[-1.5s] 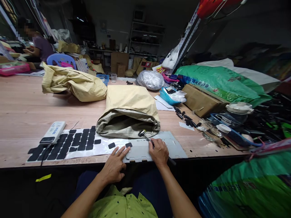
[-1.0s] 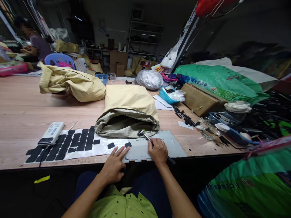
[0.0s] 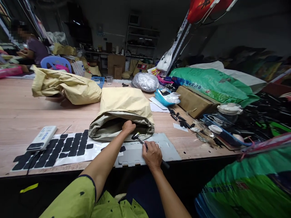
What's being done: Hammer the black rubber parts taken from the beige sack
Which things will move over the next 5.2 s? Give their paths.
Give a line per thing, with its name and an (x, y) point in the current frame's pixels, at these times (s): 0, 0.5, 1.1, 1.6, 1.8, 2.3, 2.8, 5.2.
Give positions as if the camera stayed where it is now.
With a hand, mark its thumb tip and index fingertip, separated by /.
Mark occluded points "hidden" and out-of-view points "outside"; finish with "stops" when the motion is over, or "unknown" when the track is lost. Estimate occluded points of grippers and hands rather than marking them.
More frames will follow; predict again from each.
small metal hammer: (144, 144) (144, 144) (144, 144) (136, 153) (136, 155) (135, 151) (146, 143) (145, 142)
right hand: (145, 145)/(145, 142) (145, 145)/(145, 143) (145, 144)/(145, 144) (138, 157)/(136, 155) (137, 157)/(135, 155) (137, 153)/(136, 151) (144, 142)/(146, 141) (145, 143)/(145, 141)

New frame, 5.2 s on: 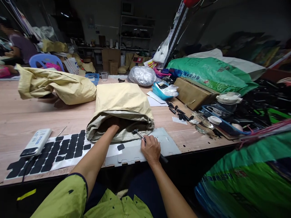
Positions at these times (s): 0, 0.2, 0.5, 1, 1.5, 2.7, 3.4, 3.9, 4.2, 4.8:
small metal hammer: (144, 139) (144, 139) (143, 138) (143, 148) (139, 153) (150, 139) stops
right hand: (144, 140)/(144, 138) (144, 139)/(144, 137) (144, 139)/(144, 137) (145, 151)/(142, 148) (140, 157)/(137, 152) (149, 140)/(149, 137) stops

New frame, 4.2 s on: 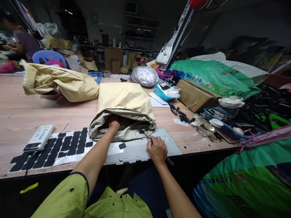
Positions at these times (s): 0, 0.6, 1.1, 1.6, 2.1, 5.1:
small metal hammer: (150, 139) (150, 139) (143, 146) (137, 153) (143, 141) (148, 138)
left hand: (119, 120)/(119, 119) (124, 149)/(125, 146) stops
right hand: (151, 140)/(150, 137) (150, 140)/(150, 137) (145, 148)/(143, 146) (138, 156)/(136, 152) (144, 143)/(143, 140) (148, 139)/(148, 136)

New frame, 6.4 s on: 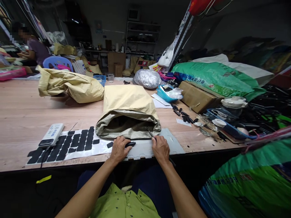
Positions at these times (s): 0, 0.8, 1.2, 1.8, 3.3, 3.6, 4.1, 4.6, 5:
small metal hammer: (154, 139) (142, 149) (139, 150) (153, 136) (153, 137) (153, 137) (148, 144) (143, 147) (150, 137)
left hand: (130, 146)/(130, 142) (131, 144)/(131, 142) (130, 145)/(132, 143) (131, 148)/(132, 144) (120, 124)/(120, 124) (133, 142)/(134, 141) stops
right hand: (154, 138)/(153, 138) (145, 152)/(142, 149) (141, 153)/(139, 150) (153, 137)/(153, 135) (153, 137)/(153, 135) (153, 137)/(153, 135) (151, 145)/(148, 144) (146, 149)/(143, 148) (151, 137)/(150, 136)

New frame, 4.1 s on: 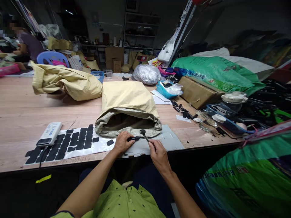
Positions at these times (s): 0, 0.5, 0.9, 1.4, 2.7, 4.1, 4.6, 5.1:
small metal hammer: (148, 141) (144, 144) (150, 134) (151, 133) (151, 133) (151, 132) (152, 132) (147, 146)
left hand: (134, 140)/(134, 138) (134, 140)/(135, 138) (133, 141)/(134, 138) (136, 146)/(135, 144) (124, 116)/(122, 115) unknown
right hand: (151, 143)/(148, 142) (146, 146)/(143, 145) (151, 134)/(150, 133) (150, 132)/(150, 131) (150, 132)/(151, 132) (150, 132)/(151, 132) (151, 132)/(151, 132) (149, 149)/(145, 144)

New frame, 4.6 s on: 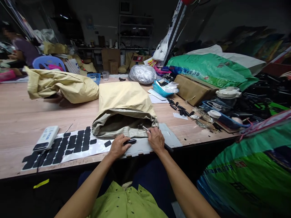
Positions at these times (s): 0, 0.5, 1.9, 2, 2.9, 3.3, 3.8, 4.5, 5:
small metal hammer: (150, 131) (145, 146) (147, 134) (148, 134) (148, 133) (148, 134) (148, 134) (140, 144) (139, 143)
black rubber part: (130, 142) (129, 142) (129, 151) (128, 157) hidden hidden hidden hidden hidden
left hand: (130, 144)/(131, 141) (129, 144)/(130, 141) (130, 156)/(130, 152) (127, 162)/(129, 158) (124, 123)/(122, 123) (123, 119)/(121, 120) (130, 142)/(130, 138) stops
right hand: (148, 132)/(148, 131) (146, 149)/(142, 144) (147, 134)/(147, 132) (147, 134)/(147, 132) (147, 134)/(147, 132) (148, 134)/(147, 132) (148, 133)/(147, 132) (143, 146)/(139, 140) (140, 144)/(137, 139)

